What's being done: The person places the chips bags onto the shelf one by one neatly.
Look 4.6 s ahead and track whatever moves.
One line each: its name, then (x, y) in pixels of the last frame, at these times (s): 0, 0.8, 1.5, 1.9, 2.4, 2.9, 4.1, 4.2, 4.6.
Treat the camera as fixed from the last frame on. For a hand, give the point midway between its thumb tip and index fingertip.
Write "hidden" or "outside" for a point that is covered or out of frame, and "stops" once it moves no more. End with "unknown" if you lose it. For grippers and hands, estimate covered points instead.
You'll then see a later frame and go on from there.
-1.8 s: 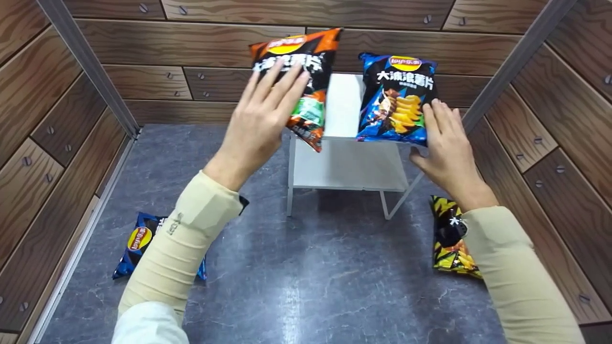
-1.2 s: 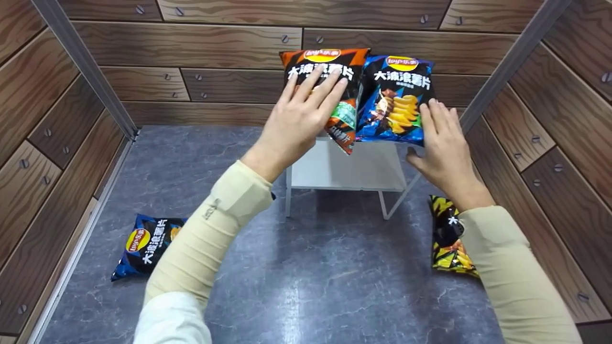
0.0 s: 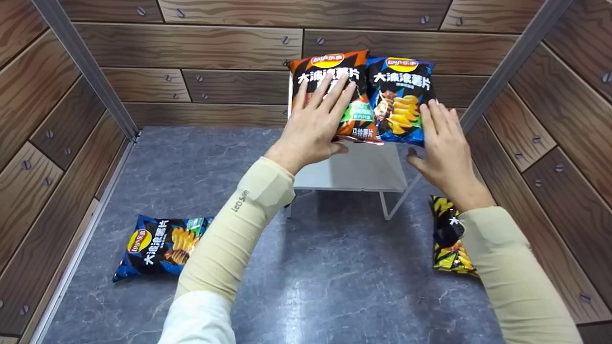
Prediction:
left hand: (359, 125) (359, 126) (306, 104) (264, 119) (228, 153) (208, 196) (204, 238) (202, 238) (194, 238)

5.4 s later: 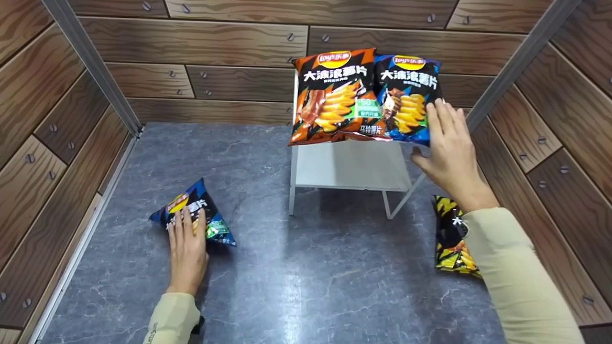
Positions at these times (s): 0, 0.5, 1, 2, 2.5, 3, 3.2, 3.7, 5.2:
blue and black chips bag: (194, 222) (213, 223) (239, 240) (301, 237) (329, 210) (331, 178) (329, 172) (325, 162) (331, 163)
left hand: (213, 230) (226, 231) (246, 244) (299, 235) (323, 212) (337, 185) (339, 178) (337, 168) (364, 187)

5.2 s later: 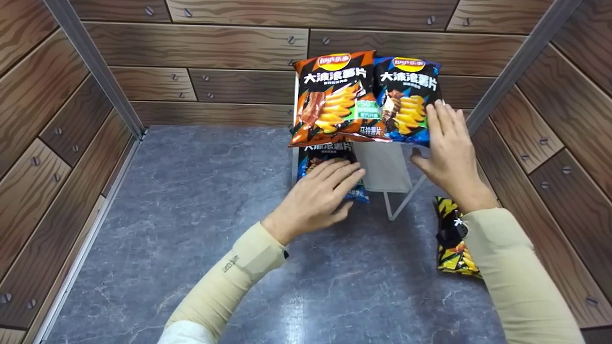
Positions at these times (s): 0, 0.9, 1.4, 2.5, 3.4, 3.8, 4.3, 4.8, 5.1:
left hand: (364, 188) (350, 131) (347, 126) stops
right hand: (426, 137) (426, 136) (429, 134) (474, 214) (456, 258) (462, 258) (474, 257) (478, 256) (481, 255)

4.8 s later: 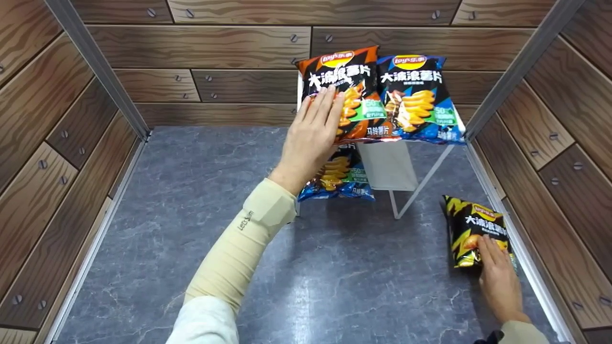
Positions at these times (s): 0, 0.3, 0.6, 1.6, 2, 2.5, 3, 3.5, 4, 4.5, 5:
yellow and black chips bag: (479, 235) (476, 234) (474, 235) (461, 240) (456, 238) (439, 230) (422, 217) (408, 194) (392, 175) (387, 164) (386, 160)
right hand: (487, 255) (490, 253) (491, 254) (491, 261) (489, 260) (476, 248) (458, 231) (448, 210) (429, 189) (417, 176) (401, 173)

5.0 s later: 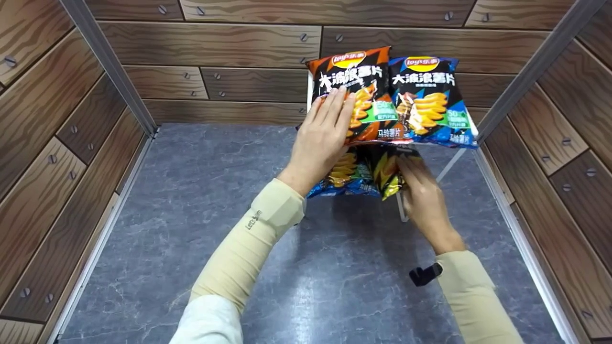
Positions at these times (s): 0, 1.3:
right hand: (410, 176) (406, 194)

